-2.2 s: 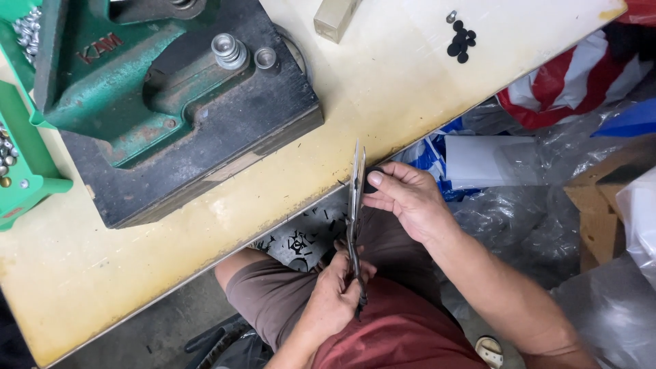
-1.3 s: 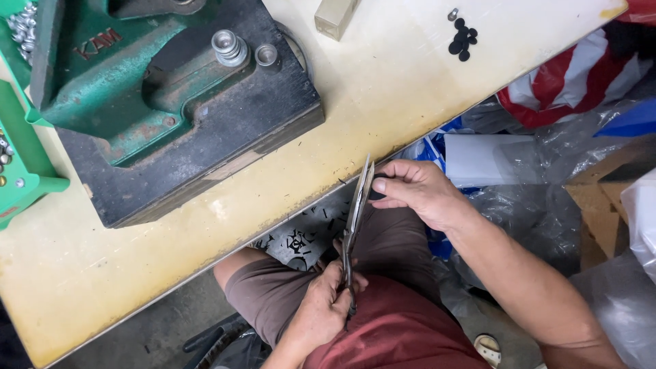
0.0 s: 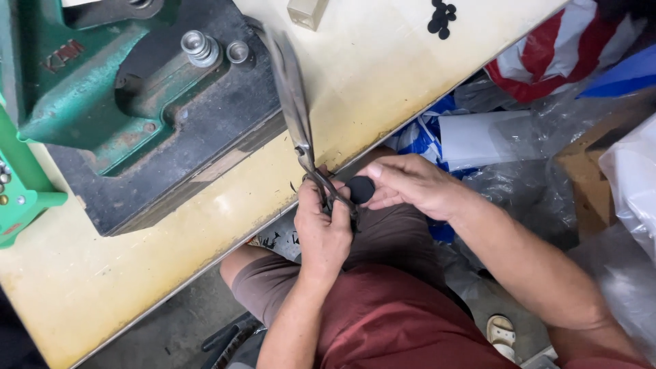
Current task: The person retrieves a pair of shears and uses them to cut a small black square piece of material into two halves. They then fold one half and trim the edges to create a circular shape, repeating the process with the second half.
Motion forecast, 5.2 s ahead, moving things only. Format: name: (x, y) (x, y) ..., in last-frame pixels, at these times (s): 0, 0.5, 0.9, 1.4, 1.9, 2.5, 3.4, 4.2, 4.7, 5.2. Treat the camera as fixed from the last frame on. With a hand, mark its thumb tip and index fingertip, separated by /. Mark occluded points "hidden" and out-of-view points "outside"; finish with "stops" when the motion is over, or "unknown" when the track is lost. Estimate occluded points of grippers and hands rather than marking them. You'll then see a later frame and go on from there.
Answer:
large metal shears: (304, 154) (313, 155) (293, 148) (311, 201) (311, 155) (341, 211) (348, 214) (348, 221) (348, 225) (348, 232)
black fabric circle: (360, 190) (357, 195) (354, 181) (367, 173) (365, 185) (364, 164) (366, 167) (371, 169) (374, 176) (378, 183)
left hand: (344, 191)/(338, 181) (350, 195)/(337, 179) (344, 182)/(326, 165) (343, 243)/(346, 229) (354, 192)/(344, 177) (363, 255)/(363, 236) (359, 268)/(364, 236) (354, 275)/(361, 246) (350, 276)/(364, 260) (346, 285)/(357, 269)
right hand: (366, 168)/(356, 183) (364, 196)/(359, 195) (359, 177)/(353, 166) (378, 166)/(363, 163) (367, 190)/(356, 176) (369, 169)/(371, 169) (367, 171)/(366, 171) (370, 173)/(362, 167) (372, 179)/(362, 171) (376, 183)/(368, 183)

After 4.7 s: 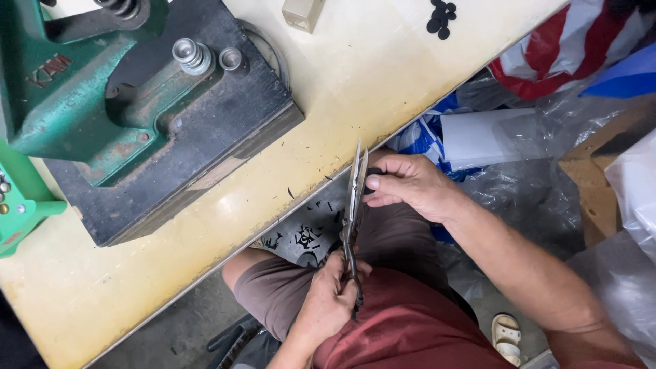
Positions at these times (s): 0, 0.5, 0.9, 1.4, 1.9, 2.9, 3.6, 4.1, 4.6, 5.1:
large metal shears: (347, 230) (347, 236) (343, 241) (341, 245) (338, 249) (302, 175) (343, 222) (346, 225) (347, 228) (345, 232)
black fabric circle: (372, 180) (377, 187) (379, 192) (381, 195) (381, 195) (358, 200) (366, 182) (370, 182) (372, 184) (376, 186)
left hand: (350, 282)/(363, 265) (346, 290)/(357, 274) (341, 292)/(350, 283) (333, 297)/(343, 290) (329, 301)/(341, 290) (346, 209)/(341, 199) (355, 278)/(357, 261) (350, 281)/(356, 265) (347, 284)/(362, 271) (342, 288)/(354, 279)
right hand: (370, 183)/(360, 175) (374, 187)/(366, 187) (376, 191)/(369, 194) (380, 198)/(369, 203) (378, 197)/(398, 201) (366, 206)/(354, 205) (363, 183)/(357, 180) (366, 180)/(357, 175) (368, 184)/(362, 181) (372, 187)/(366, 186)

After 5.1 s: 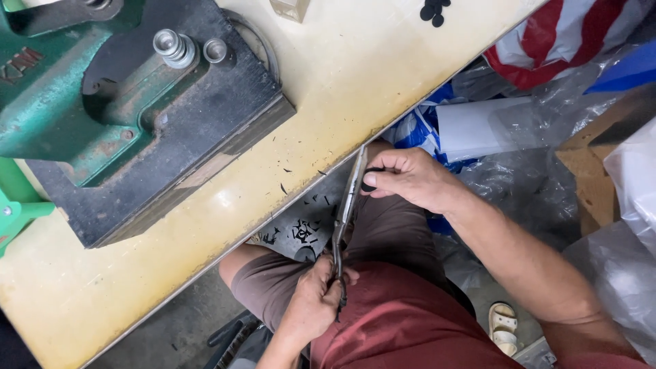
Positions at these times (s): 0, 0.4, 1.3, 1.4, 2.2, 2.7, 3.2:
large metal shears: (340, 227) (325, 231) (400, 169) (409, 129) (374, 3) stops
black fabric circle: (371, 179) (372, 160) (341, 61) stops
small round metal die cup: (215, 51) (215, 51) (215, 51) (215, 51) (215, 51) (223, 63) (331, 112)
left hand: (338, 283)/(350, 274) (331, 285)/(337, 257) (396, 254)/(394, 231) (382, 250)/(382, 212) (245, 200)/(243, 179) (243, 203)/(243, 186) (248, 203)/(250, 186)
right hand: (366, 181)/(360, 180) (369, 158)/(361, 156) (388, 148)/(372, 137) (392, 105)/(380, 89) (298, 15)/outside (212, 80)/(205, 47) (324, 123)/(320, 100)

